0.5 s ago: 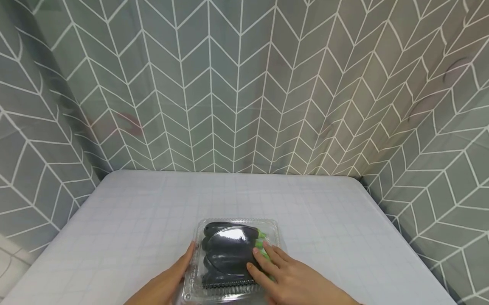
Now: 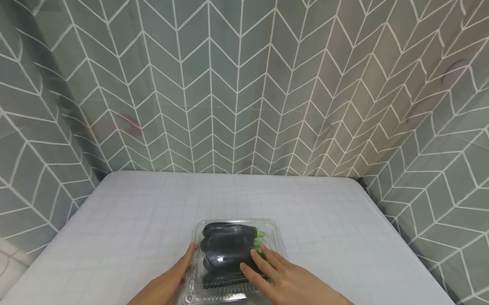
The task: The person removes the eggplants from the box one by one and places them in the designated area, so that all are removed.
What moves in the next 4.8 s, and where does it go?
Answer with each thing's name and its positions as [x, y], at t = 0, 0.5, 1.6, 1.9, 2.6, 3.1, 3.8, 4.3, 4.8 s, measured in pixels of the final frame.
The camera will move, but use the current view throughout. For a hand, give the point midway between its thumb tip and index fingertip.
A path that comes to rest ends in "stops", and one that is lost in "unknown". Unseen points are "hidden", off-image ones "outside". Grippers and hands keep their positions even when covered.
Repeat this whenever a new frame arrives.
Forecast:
clear plastic clamshell box lid: [234, 257] [233, 255] [236, 249] [238, 244] [240, 206] [243, 190] [240, 184] [238, 192] [237, 198]
right hand: [244, 294] [247, 278] [251, 269] [254, 259] [279, 213] [273, 207] stops

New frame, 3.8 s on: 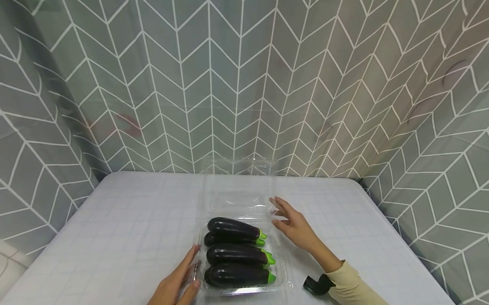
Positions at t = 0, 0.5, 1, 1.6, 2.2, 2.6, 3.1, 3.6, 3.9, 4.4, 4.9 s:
clear plastic clamshell box lid: [240, 185] [238, 193] [236, 199] stops
dark purple eggplant: [238, 254] [238, 254] [238, 254] [238, 254] [238, 253] [238, 253] [238, 254] [240, 249] [243, 245] [248, 236] [255, 226]
left hand: [198, 264] [198, 264] [198, 265] [197, 258] stops
right hand: [272, 210] [272, 213] [274, 210] [245, 256] [244, 268] [245, 260] [247, 259] [251, 252] [254, 247] [259, 239] [265, 229]

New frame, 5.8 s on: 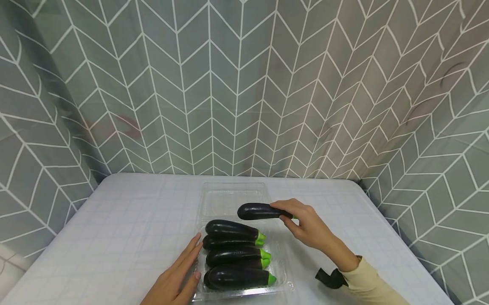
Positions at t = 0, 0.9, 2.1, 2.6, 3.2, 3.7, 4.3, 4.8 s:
dark purple eggplant: [266, 211] [274, 199] [284, 184] [288, 182] [287, 185] [286, 189] stops
right hand: [275, 214] [283, 201] [294, 185] [296, 183] [296, 185] [294, 188] [291, 186] [273, 195]

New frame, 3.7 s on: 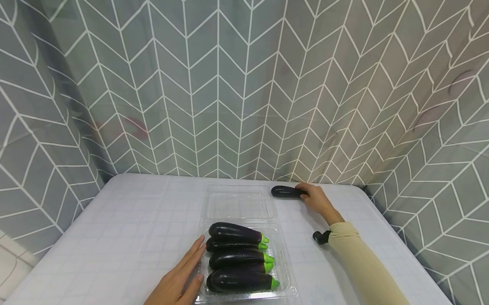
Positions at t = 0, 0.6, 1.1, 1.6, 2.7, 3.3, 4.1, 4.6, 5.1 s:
right hand: [299, 192] [296, 190] [278, 199] [253, 223] [241, 237] stops

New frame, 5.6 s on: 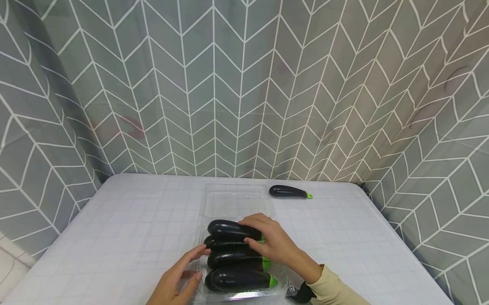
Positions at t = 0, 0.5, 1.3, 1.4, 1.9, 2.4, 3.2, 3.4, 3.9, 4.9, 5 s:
dark purple eggplant: [235, 230] [236, 227] [249, 213] [251, 211] [262, 202] [272, 193] [285, 186] [288, 186] [290, 189] [291, 196] [291, 196]
right hand: [239, 234] [239, 232] [253, 217] [255, 214] [267, 206] [278, 196] [290, 189] [293, 188] [297, 189] [298, 197] [298, 198]

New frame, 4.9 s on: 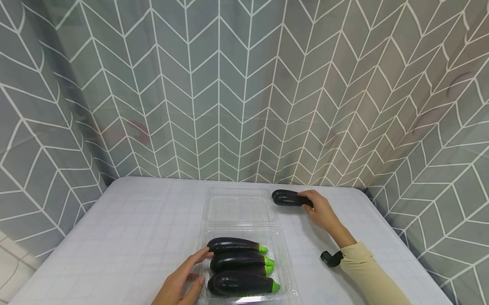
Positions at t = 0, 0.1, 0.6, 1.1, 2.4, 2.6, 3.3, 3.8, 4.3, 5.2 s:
right hand: [301, 201] [301, 202] [299, 203] [299, 204] [271, 222] [267, 228] [255, 251] [246, 275] [243, 284] [242, 280]

